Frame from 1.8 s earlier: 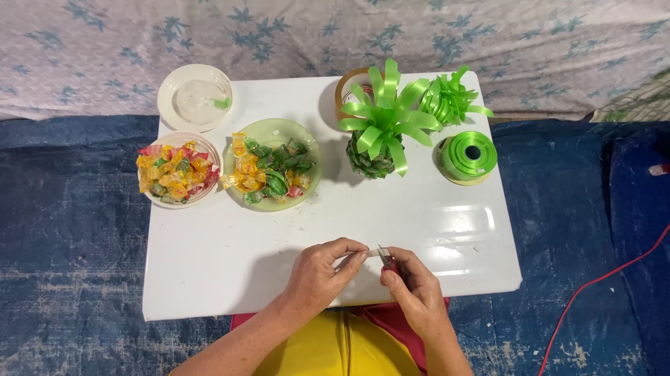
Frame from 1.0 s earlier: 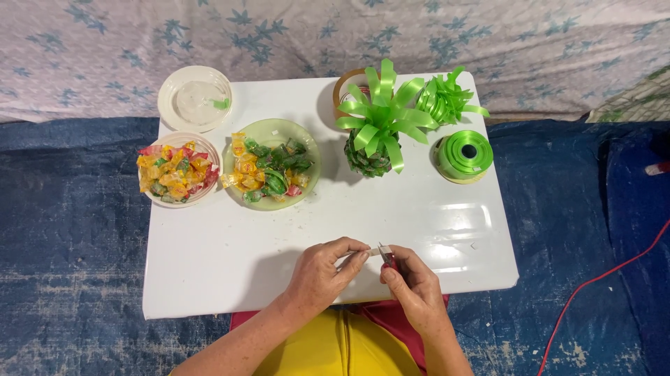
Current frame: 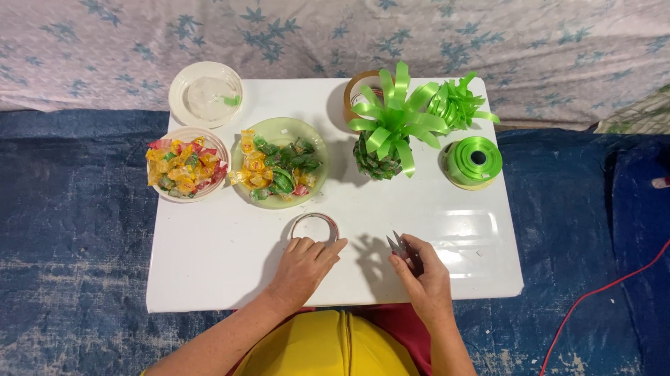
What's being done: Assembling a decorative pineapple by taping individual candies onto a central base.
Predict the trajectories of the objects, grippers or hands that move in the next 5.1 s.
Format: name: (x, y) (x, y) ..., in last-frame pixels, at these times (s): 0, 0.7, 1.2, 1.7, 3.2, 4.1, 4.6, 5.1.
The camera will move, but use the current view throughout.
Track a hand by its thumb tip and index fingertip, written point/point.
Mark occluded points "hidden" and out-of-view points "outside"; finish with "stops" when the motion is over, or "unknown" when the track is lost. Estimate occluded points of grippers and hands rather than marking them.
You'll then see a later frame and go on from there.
maroon thread snips: (404, 254) (361, 258) (362, 258) (360, 260) (444, 244) stops
green wrapped candy: hidden hidden hidden hidden hidden (275, 130) (344, 223) (373, 257)
left hand: (334, 258)/(342, 238) (344, 250)/(345, 246) (346, 254)/(347, 249) (346, 253)/(343, 252) (327, 222)/(325, 196) (271, 136)/(273, 124) (337, 221)/(350, 214) (367, 249)/(381, 252)
right hand: (391, 261)/(402, 240) (363, 269)/(363, 244) (365, 269)/(363, 243) (362, 270)/(360, 245) (384, 267)/(385, 266) (390, 268)/(391, 266) (400, 250)/(401, 246) (395, 244)/(399, 240)

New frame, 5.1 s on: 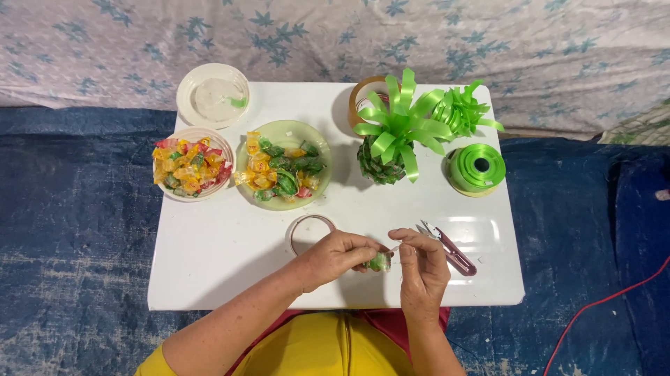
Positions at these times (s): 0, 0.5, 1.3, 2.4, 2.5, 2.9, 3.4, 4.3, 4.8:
green wrapped candy: (378, 261) (384, 261) (336, 243) hidden hidden (195, 227) (243, 230) (344, 238) (357, 243)
left hand: (373, 253)/(386, 256) (378, 259)/(385, 258) (342, 225)/(343, 238) (203, 238)/(203, 233) (204, 233)/(201, 221) (204, 220)/(198, 228) (202, 218)/(216, 228) (344, 223)/(367, 215) (352, 245)/(355, 212)
right hand: (401, 248)/(405, 244) (389, 250)/(394, 247) (424, 251)/(419, 251) (387, 262)/(388, 258) (379, 262)/(380, 258) (378, 263)/(378, 259) (378, 264)/(378, 262) (385, 261)/(386, 259) (393, 261)/(395, 258)

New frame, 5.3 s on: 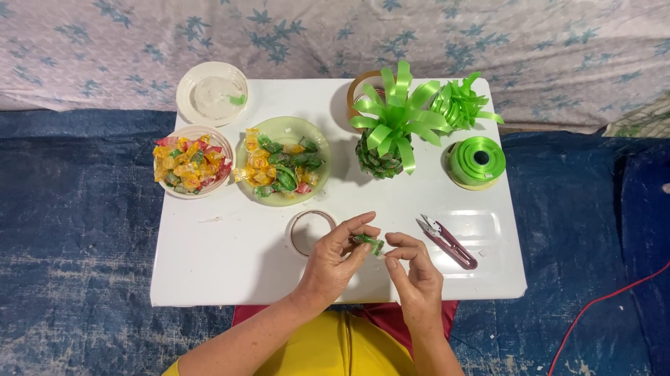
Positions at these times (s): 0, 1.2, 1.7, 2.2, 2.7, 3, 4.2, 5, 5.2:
green wrapped candy: (370, 243) (374, 250) (375, 251) (378, 254) (376, 253) (373, 251) (377, 259) stops
left hand: (367, 252)/(374, 216) (373, 261)/(380, 220) (371, 262)/(378, 222) (376, 270)/(387, 236) (375, 266)/(381, 246) (371, 264)/(375, 246) (375, 272)/(382, 258) stops
right hand: (387, 263)/(387, 261) (387, 261)/(388, 258) (388, 263)/(388, 253) (391, 255)/(391, 264) (385, 261)/(384, 263) (402, 265)/(402, 253) (389, 267)/(389, 263) (390, 261)/(391, 263) (389, 261)/(388, 262)

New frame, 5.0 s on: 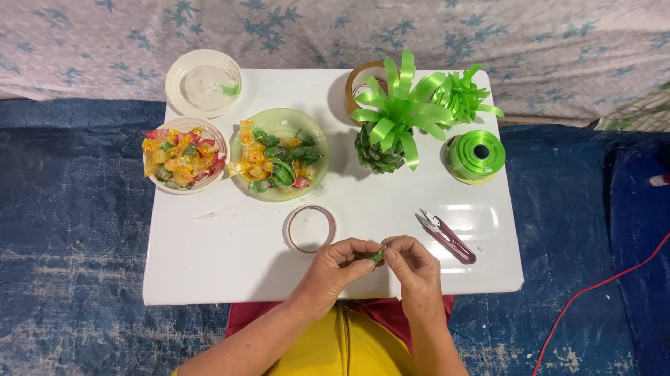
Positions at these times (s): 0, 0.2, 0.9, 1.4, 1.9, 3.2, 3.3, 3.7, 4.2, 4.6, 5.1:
green wrapped candy: (377, 255) (375, 251) (372, 255) (371, 255) (373, 254) (373, 248) (370, 246) (382, 241) (424, 214) (426, 160) (414, 147)
left hand: (371, 268)/(379, 250) (370, 263)/(377, 246) (369, 267)/(378, 251) (369, 267)/(378, 251) (370, 267)/(379, 251) (362, 255)/(370, 235) (359, 249)/(368, 230) (369, 246)/(378, 226) (358, 189)/(340, 148) (373, 168)/(345, 125) (384, 164)/(359, 121)
right hand: (386, 255)/(387, 257) (386, 254)/(384, 256) (383, 260)/(385, 258) (382, 259)/(385, 258) (383, 260)/(387, 260) (403, 252)/(402, 250) (404, 249)/(404, 249) (375, 256)/(375, 249) (435, 217)/(432, 201) (440, 157)/(433, 157) (430, 144)/(419, 143)

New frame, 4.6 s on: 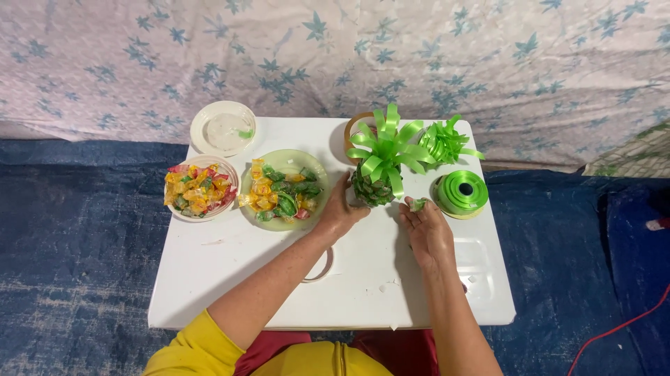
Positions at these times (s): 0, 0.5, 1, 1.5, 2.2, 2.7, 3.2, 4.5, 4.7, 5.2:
green wrapped candy: (418, 205) (407, 193) (405, 195) (407, 201) (425, 200) (424, 201) hidden (470, 212) (433, 235) (402, 230)
left hand: (369, 210)/(345, 172) (380, 207)/(357, 169) (376, 210)/(356, 171) (378, 216)/(358, 174) (381, 224)/(356, 172) (385, 238)/(359, 183) (387, 236)/(367, 183) (397, 244)/(376, 194) stops
right hand: (429, 203)/(424, 202) (422, 191)/(411, 190) (419, 192)/(403, 188) (422, 198)/(413, 201) (435, 201)/(426, 199) (433, 204)/(424, 199) (442, 204)/(432, 197) (476, 215)/(480, 207) (437, 243)/(445, 229) (400, 241)/(409, 227)

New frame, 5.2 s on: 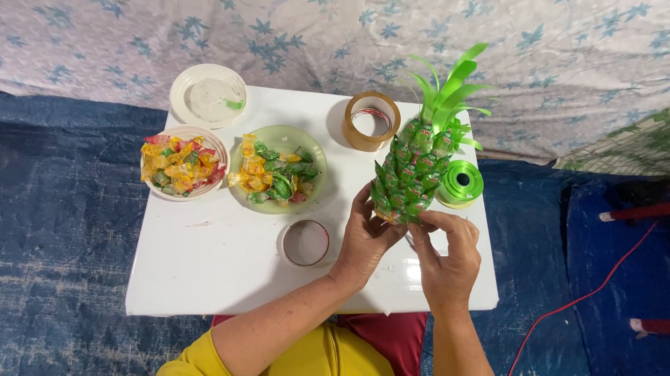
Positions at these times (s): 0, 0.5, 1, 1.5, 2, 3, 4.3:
green candy pineapple with ribbon leaves: (415, 170) (416, 172) (418, 174) (418, 175) (429, 185) (435, 193) (430, 197)
left hand: (403, 231)/(378, 183) (404, 233)/(380, 184) (412, 232)/(380, 186) (410, 232)/(378, 187) (409, 243)/(390, 189) (395, 233)/(393, 191) (391, 229)/(393, 191)
right hand: (409, 229)/(422, 216) (404, 229)/(417, 215) (407, 217)/(418, 210) (407, 213)/(418, 205) (468, 214)/(445, 183) (459, 211)/(444, 182) (446, 217)/(443, 187)

